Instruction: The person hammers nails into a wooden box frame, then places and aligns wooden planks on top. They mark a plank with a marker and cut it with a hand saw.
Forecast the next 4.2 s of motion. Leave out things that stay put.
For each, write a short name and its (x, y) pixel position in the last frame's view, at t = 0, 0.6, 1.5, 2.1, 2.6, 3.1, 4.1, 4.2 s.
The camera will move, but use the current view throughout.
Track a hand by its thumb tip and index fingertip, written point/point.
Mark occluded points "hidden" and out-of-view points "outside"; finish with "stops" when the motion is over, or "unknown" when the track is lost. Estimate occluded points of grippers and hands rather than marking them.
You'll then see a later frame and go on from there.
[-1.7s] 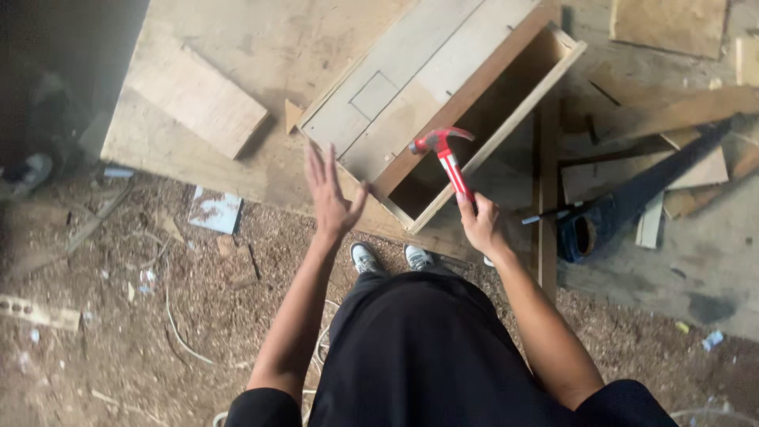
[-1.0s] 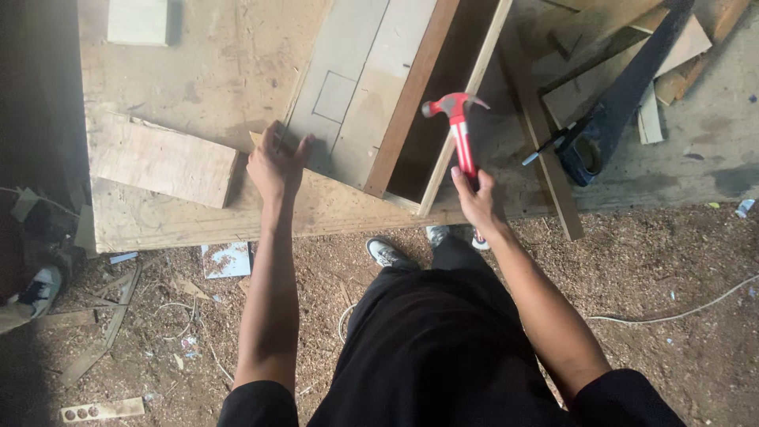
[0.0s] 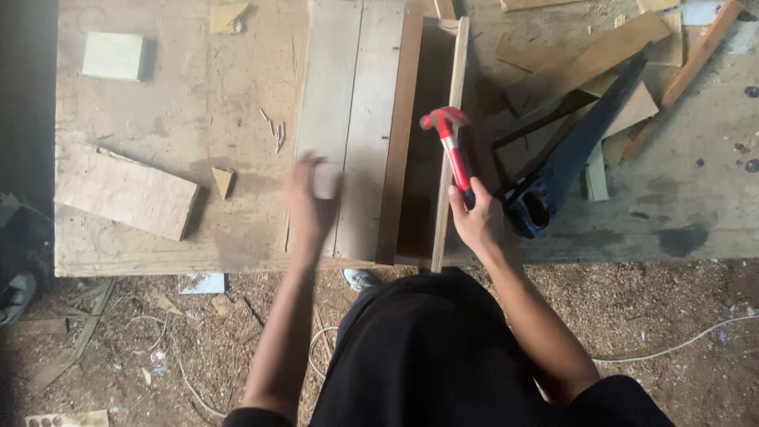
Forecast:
red claw hammer: (454, 154) (352, 148) (341, 127) (341, 142) stops
light brown wooden plank: (484, 160) (484, 160) (475, 138) (478, 145) (446, 170) (415, 194) (384, 224) (384, 227)
left hand: (342, 173)/(321, 156) (363, 144)/(366, 146) (376, 168)/(355, 137) (372, 171)/(350, 139) (368, 175)/(349, 144) (385, 229)/(383, 208) (382, 297)/(377, 287) (380, 302)/(376, 290)
right hand: (451, 191)/(464, 195) (449, 181)/(453, 167) (477, 169)/(497, 167) (473, 149)/(488, 156) (444, 177)/(456, 180) (402, 203)/(425, 206) (387, 246)/(397, 229) (387, 249)/(395, 232)

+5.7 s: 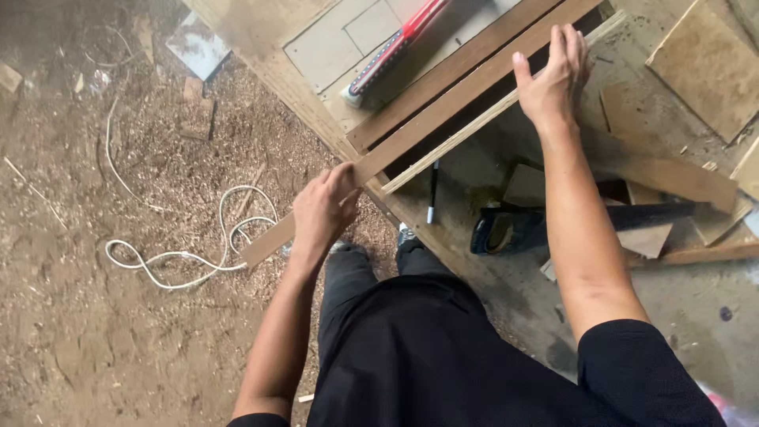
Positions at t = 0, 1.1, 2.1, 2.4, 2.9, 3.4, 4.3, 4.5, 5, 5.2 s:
light brown wooden plank: (427, 121) (472, 97) (474, 78) (471, 84) (458, 98) (462, 120) (429, 157) (440, 144) (331, 187) (331, 187)
left hand: (359, 193)/(348, 167) (418, 147)/(414, 115) (416, 144)/(413, 119) (416, 143)/(413, 121) (414, 139)/(413, 116) (414, 139)/(411, 114) (391, 155)/(388, 143) (417, 137)/(416, 120) outside outside
right hand: (520, 60)/(555, 30) (589, 11)/outside (578, 1)/outside (576, 5)/outside (463, 89)/(492, 56) (445, 100)/(485, 54) (458, 92)/(487, 47) (458, 85)/(489, 42) outside outside

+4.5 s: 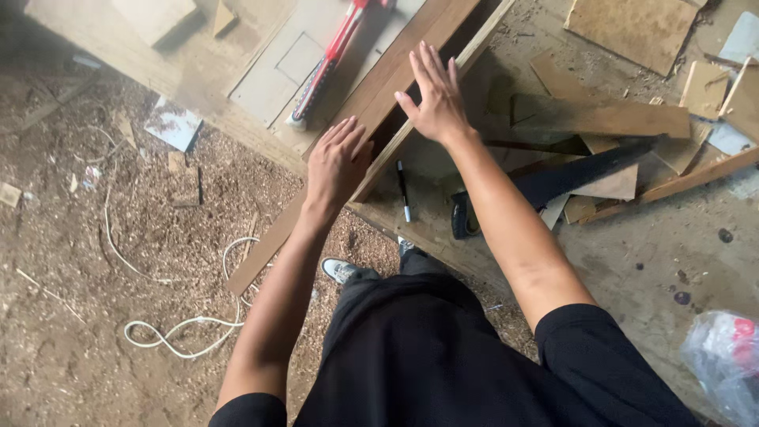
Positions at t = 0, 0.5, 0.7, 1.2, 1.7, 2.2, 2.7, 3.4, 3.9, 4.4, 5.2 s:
light brown wooden plank: (362, 128) (273, 185) (273, 185) (273, 185) (273, 185) (273, 185) (273, 185) (273, 185) (273, 185) (273, 185) (310, 150)
dark reddish wooden plank: hidden hidden hidden outside outside outside outside (584, 48) (398, 125) (341, 195) (345, 160)
left hand: (368, 142)/(364, 127) outside outside outside outside outside outside (523, 68)/outside (397, 143)/(375, 107) (366, 196)/(339, 178) (317, 165)/(317, 152)
right hand: (399, 92)/(417, 49) outside outside outside outside outside (604, 59)/(594, 65) (729, 231)/outside (653, 77)/(625, 69) (433, 103)/(432, 102) (432, 73)/(445, 70)

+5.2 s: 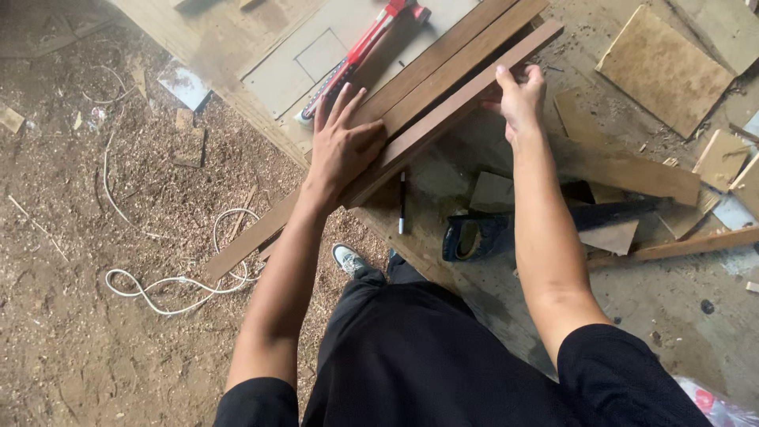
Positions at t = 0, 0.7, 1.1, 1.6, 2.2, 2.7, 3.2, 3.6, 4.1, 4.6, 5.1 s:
dark reddish wooden plank: (409, 140) (420, 121) (426, 118) (425, 126) (429, 124) (424, 123) (424, 127) (408, 135) (400, 133) (406, 141) (406, 141)
left hand: (379, 140)/(382, 127) (351, 203)/(325, 189) (337, 208)/(311, 212) (336, 215)/(317, 197) (338, 199)/(349, 167) (334, 196)/(354, 170) (342, 212)/(319, 174) (286, 204)/(275, 204) (284, 201)/(274, 210) (343, 210)/(326, 169) (344, 208)/(328, 170)
right hand: (501, 70)/(511, 70) (522, 51)/(569, 8) (565, 7)/outside (561, 18)/(571, 5) (561, 18)/(571, 3) (547, 2)/outside (547, 8)/outside (405, 91)/(448, 43) (399, 84)/(444, 33) stops

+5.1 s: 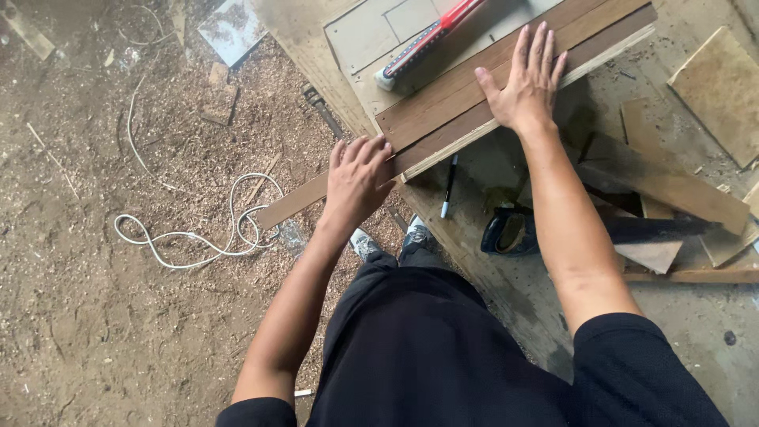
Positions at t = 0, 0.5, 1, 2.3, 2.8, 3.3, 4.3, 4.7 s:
black marker with white end: (449, 186) (449, 186) (449, 186) hidden (474, 208) (506, 211) (476, 174) (441, 161)
white marker cap: hidden hidden hidden hidden hidden (501, 252) (360, 241) (358, 175)
left hand: (396, 187)/(388, 144) (400, 176)/(389, 140) (401, 182)/(394, 127) (499, 226)/(496, 214) (481, 224)/(472, 223) (503, 231)/(489, 217) (361, 237)/(370, 251) (356, 191)/(370, 176)
right hand: (480, 70)/(532, 26) (483, 72)/(535, 26) (482, 72)/(534, 27) (507, 242)/(535, 224) (511, 259)/(526, 245) (507, 253)/(525, 226) (459, 172)/(452, 178) (420, 145)/(414, 141)

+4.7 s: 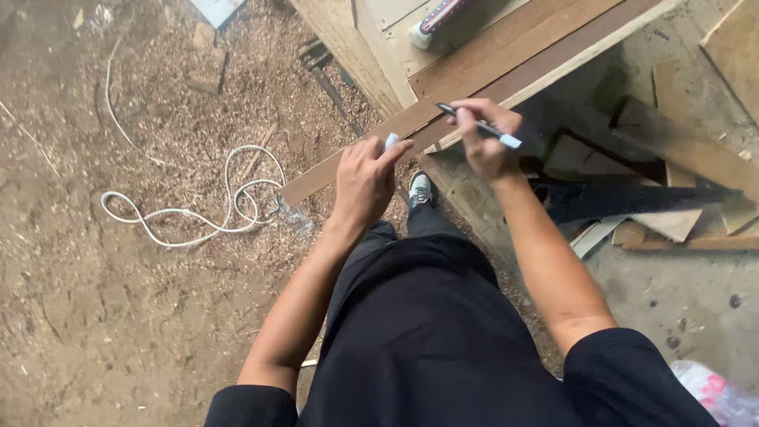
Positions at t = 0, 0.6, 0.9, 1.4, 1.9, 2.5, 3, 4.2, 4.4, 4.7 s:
black marker with white end: (478, 125) (456, 135) (459, 132) (458, 131) (457, 133) (454, 132) (464, 145) (476, 161) (487, 151) (480, 140)
white marker cap: (391, 141) (401, 124) (404, 125) (402, 126) (403, 125) (402, 125) (402, 126) (400, 125) (397, 124) (382, 133)
left hand: (390, 159)/(404, 142) (413, 170)/(407, 119) (413, 169)/(408, 120) (414, 170)/(407, 118) (411, 173)/(406, 120) (411, 173)/(407, 118) (411, 173)/(405, 119) (410, 171)/(403, 120) (417, 173)/(400, 114) (413, 171)/(390, 120)
right hand: (462, 106)/(453, 103) (439, 121)/(436, 113) (441, 116)/(438, 111) (440, 117)/(437, 112) (438, 117)/(434, 112) (436, 119)/(432, 112) (445, 132)/(442, 127) (457, 152)/(454, 146) (468, 135)/(459, 132) (463, 129)/(462, 117)

